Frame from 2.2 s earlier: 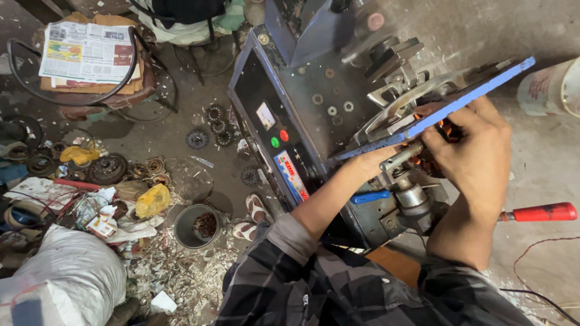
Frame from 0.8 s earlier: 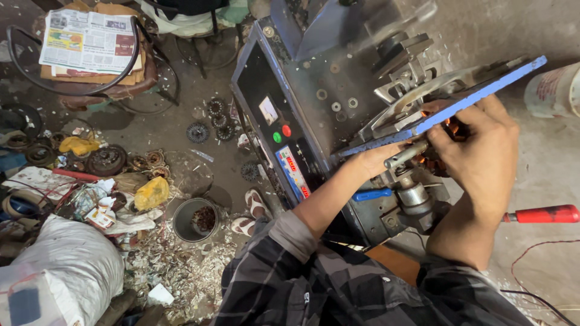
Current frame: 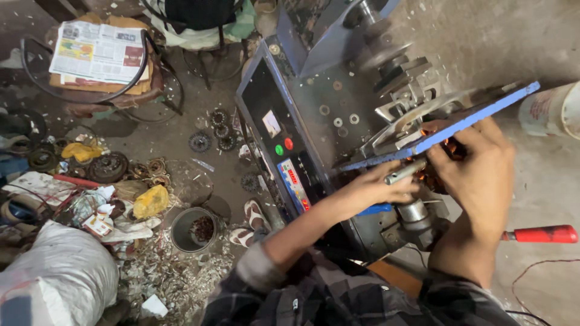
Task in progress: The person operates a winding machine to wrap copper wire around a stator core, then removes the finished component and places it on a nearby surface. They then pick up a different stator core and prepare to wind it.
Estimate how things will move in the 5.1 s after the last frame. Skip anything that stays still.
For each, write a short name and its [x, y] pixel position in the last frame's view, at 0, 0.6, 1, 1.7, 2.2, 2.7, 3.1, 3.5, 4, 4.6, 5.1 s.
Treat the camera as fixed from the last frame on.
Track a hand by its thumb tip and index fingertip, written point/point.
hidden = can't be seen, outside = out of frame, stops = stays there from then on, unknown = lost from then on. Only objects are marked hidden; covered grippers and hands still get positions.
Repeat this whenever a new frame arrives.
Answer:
copper-wound stator core on a metal shaft: [442, 154] [440, 151] [439, 154] [439, 156] [433, 159] [436, 163] [436, 175] [428, 170] [446, 170] [445, 159] [448, 160]
left hand: [403, 183]/[410, 169] [294, 117]/[301, 111] [340, 74]/[351, 71] [359, 103]/[328, 63] [420, 181]/[406, 150] [430, 179]/[415, 143] [421, 188]/[420, 158] [421, 191]/[404, 146] [422, 197]/[408, 143] [421, 186]/[400, 140] [282, 159]/[274, 149]
right hand: [428, 144]/[433, 127] [427, 140]/[430, 122] [428, 144]/[431, 123] [430, 144]/[432, 124] [431, 145]/[437, 124] [436, 153]/[446, 137] [434, 169]/[465, 159] [426, 167]/[434, 157] [450, 158]/[458, 148] [438, 144]/[446, 132] [433, 145]/[438, 128]

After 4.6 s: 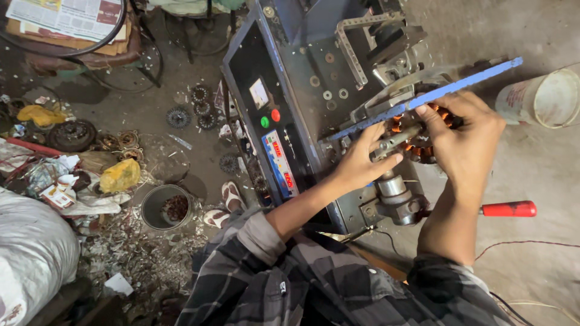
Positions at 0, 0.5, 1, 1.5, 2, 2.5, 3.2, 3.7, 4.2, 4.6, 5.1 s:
left hand: [401, 157]/[385, 111] [266, 129]/[258, 119] [270, 124]/[279, 126] [393, 144]/[402, 133] [384, 130]/[401, 115] [393, 126]/[403, 117] [392, 129]/[403, 116] [388, 123]/[402, 114] [401, 129]/[410, 117] [395, 118]/[405, 112] [398, 135]/[410, 121]
right hand: [422, 111]/[431, 99] [418, 110]/[424, 93] [417, 109]/[422, 94] [417, 111]/[421, 90] stops

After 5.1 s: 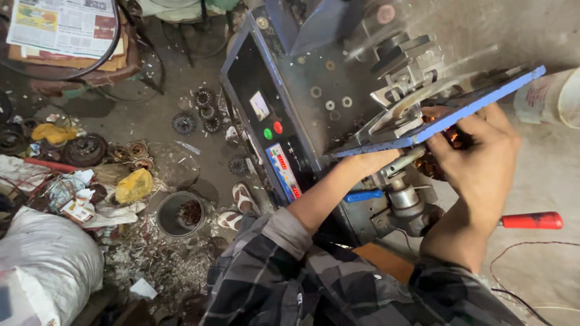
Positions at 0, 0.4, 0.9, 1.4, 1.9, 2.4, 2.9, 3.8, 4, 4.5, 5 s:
left hand: [409, 142]/[421, 125] [409, 136]/[419, 125] [394, 133]/[412, 121] [394, 134]/[412, 120] [395, 130]/[412, 119] stops

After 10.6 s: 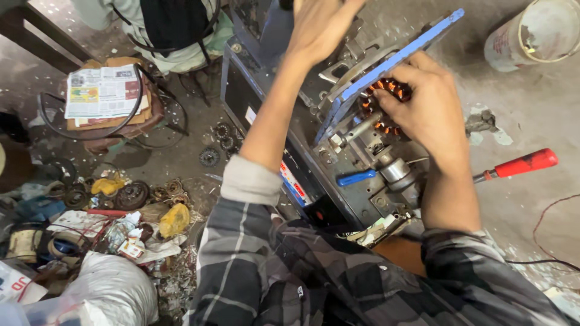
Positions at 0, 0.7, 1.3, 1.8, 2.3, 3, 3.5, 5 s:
copper-wound stator core on a metal shaft: [390, 107] [387, 108] [397, 119] [393, 148] [346, 169] [354, 184] [342, 189] [241, 182]
left hand: outside [367, 155]/[352, 123] [391, 135]/[375, 104] [371, 198]/[368, 126] [331, 162]/[335, 140] [332, 170]/[342, 149] [335, 189]/[340, 164] [245, 184]/[227, 170]
right hand: [380, 97]/[381, 71] [381, 98]/[382, 77] [392, 123]/[395, 85] [390, 150]/[407, 123] [392, 146]/[373, 115] [396, 119]/[388, 115] [375, 143]/[373, 141] [306, 167]/[303, 167]

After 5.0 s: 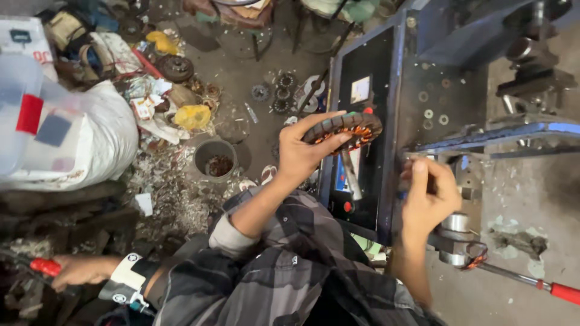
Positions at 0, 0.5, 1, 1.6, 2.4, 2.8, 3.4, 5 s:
copper-wound stator core on a metal shaft: [343, 131] [342, 124] [342, 127] [361, 152] [324, 105] outside outside hidden
left hand: [346, 136]/[341, 113] [344, 132]/[339, 107] [347, 135]/[342, 109] [366, 167]/[367, 139] [198, 161]/[200, 156] [170, 78]/[171, 75] [168, 77]/[171, 85] outside
right hand: [404, 164]/[402, 162] [326, 186]/[324, 181] [391, 170]/[392, 173] [371, 169]/[351, 181] [324, 121]/[318, 126] [288, 6]/[286, 17] outside outside

